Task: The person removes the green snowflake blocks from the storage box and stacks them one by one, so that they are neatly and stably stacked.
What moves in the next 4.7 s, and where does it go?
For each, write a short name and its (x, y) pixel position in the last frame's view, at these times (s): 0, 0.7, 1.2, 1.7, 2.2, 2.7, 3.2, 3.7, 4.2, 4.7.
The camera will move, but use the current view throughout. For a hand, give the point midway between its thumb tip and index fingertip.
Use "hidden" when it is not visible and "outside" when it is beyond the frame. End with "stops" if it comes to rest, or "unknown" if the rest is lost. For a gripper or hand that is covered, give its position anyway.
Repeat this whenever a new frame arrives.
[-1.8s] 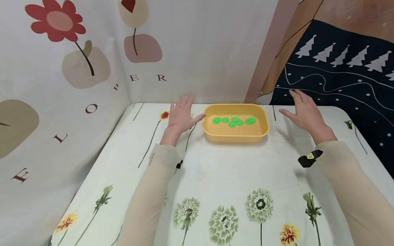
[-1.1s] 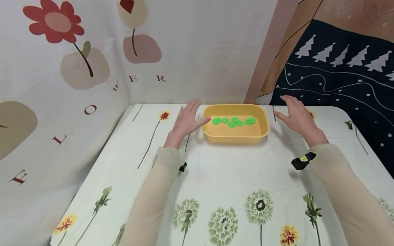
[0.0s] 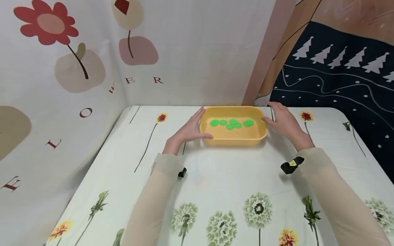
green snowflake block: (233, 122) (233, 122) (233, 122) (233, 122) (233, 122) (231, 123) (231, 123) (229, 124) (226, 125) (225, 123)

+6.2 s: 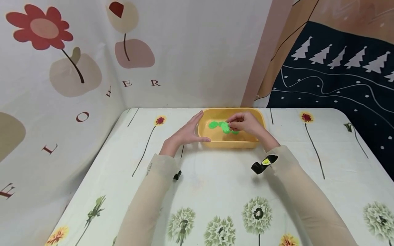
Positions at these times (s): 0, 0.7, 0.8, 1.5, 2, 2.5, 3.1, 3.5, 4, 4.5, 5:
green snowflake block: (225, 127) (225, 131) (225, 132) (224, 141) (223, 150) (222, 160) (223, 164) stops
right hand: (223, 123) (222, 128) (221, 129) (222, 139) (221, 147) (220, 158) (220, 160) (221, 160) (223, 159) (222, 155) (221, 154)

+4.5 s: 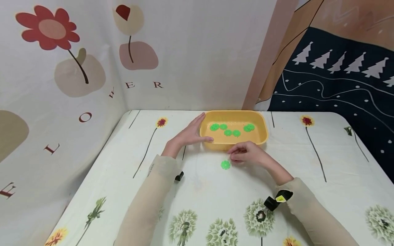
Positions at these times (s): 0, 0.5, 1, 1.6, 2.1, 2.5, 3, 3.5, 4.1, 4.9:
right hand: (225, 157) (224, 155) (224, 150) (224, 143) (223, 138) (223, 133) (223, 128) (223, 125) (222, 127) (222, 132)

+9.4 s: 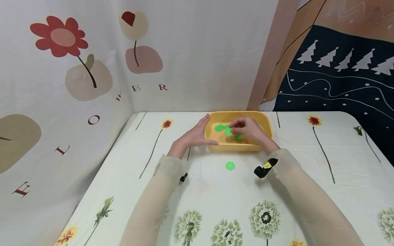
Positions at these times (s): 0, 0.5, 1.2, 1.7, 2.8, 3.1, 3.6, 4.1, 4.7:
green snowflake block: (228, 132) (230, 133) (231, 135) (230, 139) (230, 150) (231, 153) (230, 161) stops
right hand: (225, 128) (226, 129) (228, 132) (228, 136) (228, 146) (228, 150) (227, 158) (228, 160) (228, 161)

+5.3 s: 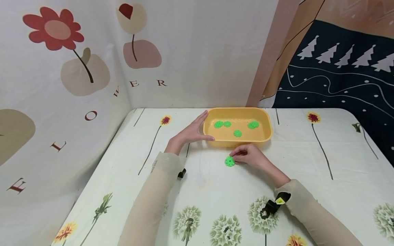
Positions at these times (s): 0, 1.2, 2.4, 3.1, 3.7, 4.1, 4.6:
right hand: (227, 158) (228, 158) (228, 157) (227, 156) (227, 154) (227, 153) (227, 150)

